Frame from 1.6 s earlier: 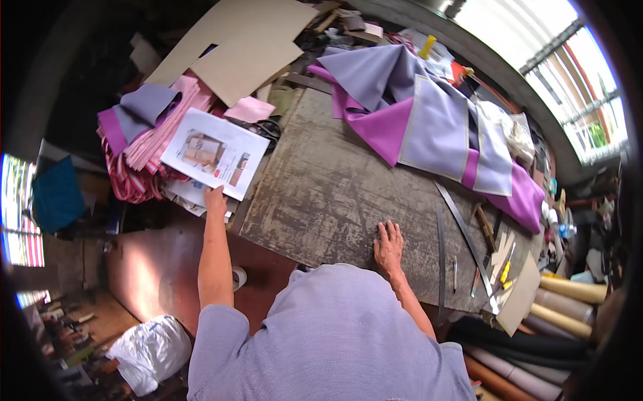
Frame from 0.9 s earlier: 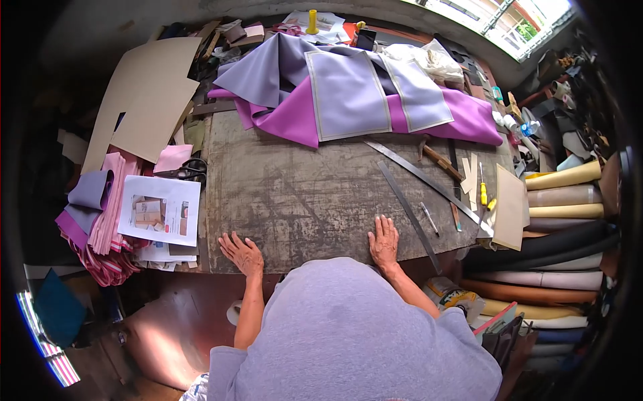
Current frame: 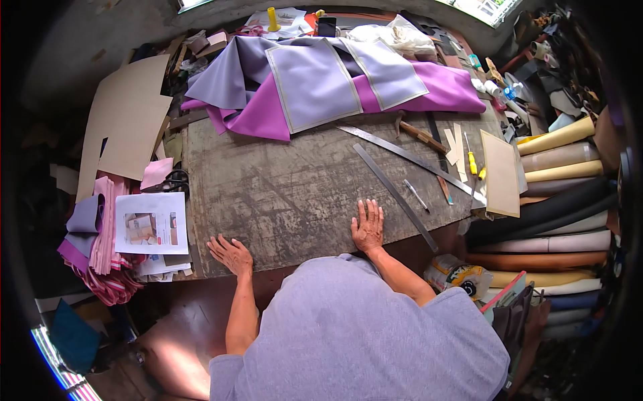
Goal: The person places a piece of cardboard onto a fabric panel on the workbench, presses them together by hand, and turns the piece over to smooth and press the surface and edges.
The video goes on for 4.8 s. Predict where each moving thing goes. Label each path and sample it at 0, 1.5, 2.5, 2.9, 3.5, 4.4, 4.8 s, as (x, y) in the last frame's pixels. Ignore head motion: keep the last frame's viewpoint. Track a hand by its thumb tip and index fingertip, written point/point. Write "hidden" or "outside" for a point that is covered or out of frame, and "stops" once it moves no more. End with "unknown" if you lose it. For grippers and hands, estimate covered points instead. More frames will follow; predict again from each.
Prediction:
lavender and magenta rectangular fabric panel: (314, 85) (314, 85) (314, 85) (314, 85) (314, 85) (314, 85) (295, 79)
shorter dark steel ruler: (397, 195) (384, 181) (396, 182) stops
left hand: (232, 241)/(218, 234) (243, 243)/(226, 242) stops
right hand: (354, 221)/(362, 202) (413, 219)/(419, 205) (373, 203)/(375, 186) (371, 203)/(374, 184) (374, 203)/(379, 184) (333, 117)/(335, 122) (300, 92)/(301, 91)

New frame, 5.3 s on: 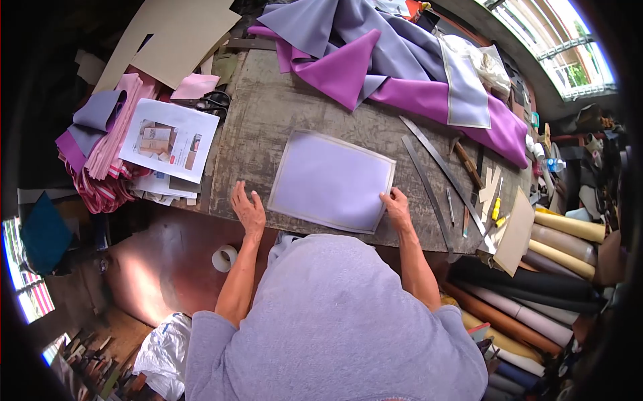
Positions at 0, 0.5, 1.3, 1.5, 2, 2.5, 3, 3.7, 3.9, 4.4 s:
lavender and magenta rectangular fabric panel: (333, 182) (334, 185) (340, 147) stops
beige rectangular cardboard sheet: (514, 232) (514, 232) (514, 232) (514, 232) (520, 234) (375, 222) (351, 197) (336, 184) stops
left hand: (254, 192)/(243, 181) (329, 191)/(327, 168) (268, 141)/(256, 121) (302, 189)/(304, 167) (323, 200)/(323, 183) (304, 165)/(341, 166) (302, 183)/(304, 167) (289, 177)/(285, 163) stops
right hand: (380, 195)/(382, 190) (384, 196)/(396, 185) (411, 216)/(426, 207) (471, 251)/(477, 251) (512, 260)/(513, 257) (452, 236)/(451, 225) (421, 202)/(423, 190) (384, 189)/(386, 180) stops

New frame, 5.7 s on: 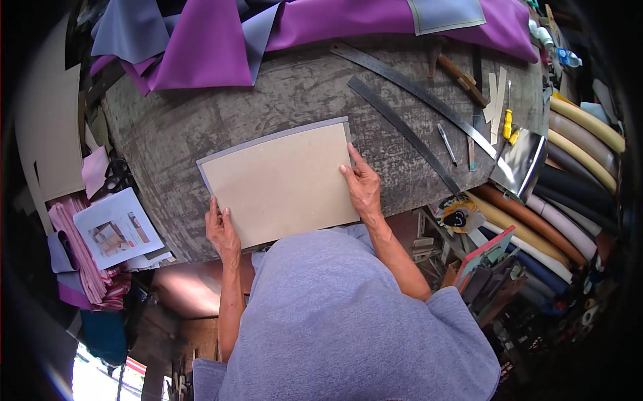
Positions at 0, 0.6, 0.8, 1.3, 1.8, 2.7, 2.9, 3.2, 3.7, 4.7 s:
left hand: (227, 210)/(214, 195) (226, 211)/(214, 196) (225, 212)/(214, 197) (209, 214)/(213, 198) (226, 217)/(213, 195) (291, 207)/(278, 185) (294, 206)/(277, 184) stops
right hand: (341, 168)/(350, 145) (342, 168)/(349, 146) (338, 171)/(349, 145) (329, 183)/(345, 147) (324, 196)/(341, 154) (333, 186)/(349, 144) (343, 188)/(350, 144) (343, 192)/(350, 145) (343, 189)/(350, 144) (341, 244)/(342, 231)

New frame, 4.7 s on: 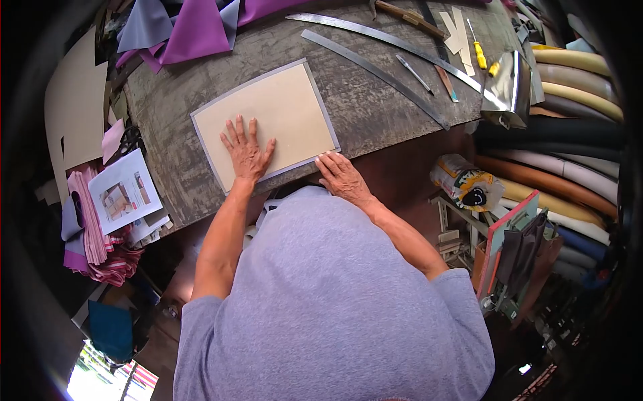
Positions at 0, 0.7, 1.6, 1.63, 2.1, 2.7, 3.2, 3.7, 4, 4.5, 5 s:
left hand: (273, 141)/(254, 118) (271, 136)/(252, 117) (218, 118)/(195, 102) (219, 118)/(197, 102) (265, 149)/(250, 127) (234, 158)/(210, 144) (229, 133)/(206, 117) (213, 126)/(187, 112) (212, 126)/(185, 115) (240, 166)/(217, 148) (224, 155)/(201, 148)
right hand: (322, 181)/(318, 160) (313, 157)/(308, 142) (281, 95)/(287, 64) (280, 95)/(286, 64) (278, 144)/(271, 119) (265, 170)/(247, 152) (300, 108)/(299, 79) (288, 97)/(293, 67) (287, 97)/(293, 66) (287, 148)/(282, 120) (298, 118)/(309, 88)

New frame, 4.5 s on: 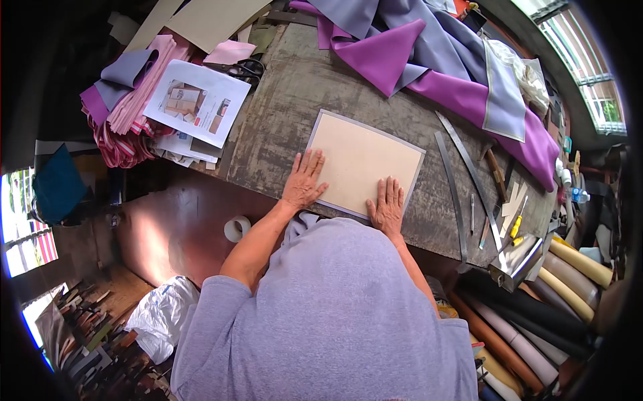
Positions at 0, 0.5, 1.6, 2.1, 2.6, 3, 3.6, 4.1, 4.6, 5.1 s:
lavender and magenta rectangular fabric panel: (363, 166) (362, 168) (377, 154) (384, 143) (348, 165) (336, 159) (350, 140) (328, 117) (355, 165) (355, 165)
beige rectangular cardboard sheet: (363, 166) (362, 168) (376, 154) (381, 142) hidden hidden hidden hidden hidden hidden
left hand: (327, 183)/(323, 156) (322, 165)/(309, 142) (310, 125)/(315, 124) (309, 111)/(314, 111) (305, 107)/(316, 107) (302, 110)/(318, 108) (312, 115)/(336, 110) (282, 125)/(313, 115) (236, 144)/(263, 139) (389, 164)/(390, 140)
right hand: (369, 201)/(383, 180) (392, 188)/(415, 175) (436, 181)/(437, 181) (446, 188)/(449, 185) (371, 226)/(365, 214) (353, 242)/(337, 227) (348, 238)/(340, 220) (375, 196)/(366, 187) (419, 178)/(428, 172) (378, 176)/(392, 160)

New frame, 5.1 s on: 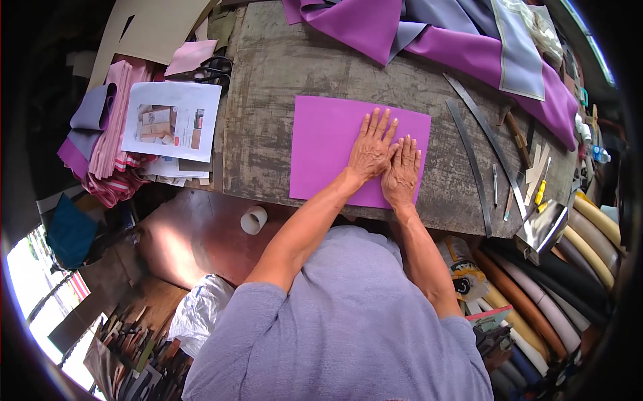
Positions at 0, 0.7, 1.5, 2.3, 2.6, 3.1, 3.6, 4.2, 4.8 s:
left hand: (397, 147)/(395, 119) (320, 123)/(312, 97) (322, 124)/(313, 98) (304, 181)/(296, 157) (292, 168)/(275, 147) (357, 124)/(351, 98) (321, 121)/(307, 95) (294, 192)/(278, 173) (312, 217)/(311, 206)
right hand: (387, 161)/(400, 140) (330, 131)/(338, 105) (395, 190)/(408, 168) (397, 192)/(408, 171) (396, 185)/(407, 164) (360, 127)/(364, 103) (410, 133)/(425, 113) (408, 163)/(423, 142) (380, 122)/(384, 109)

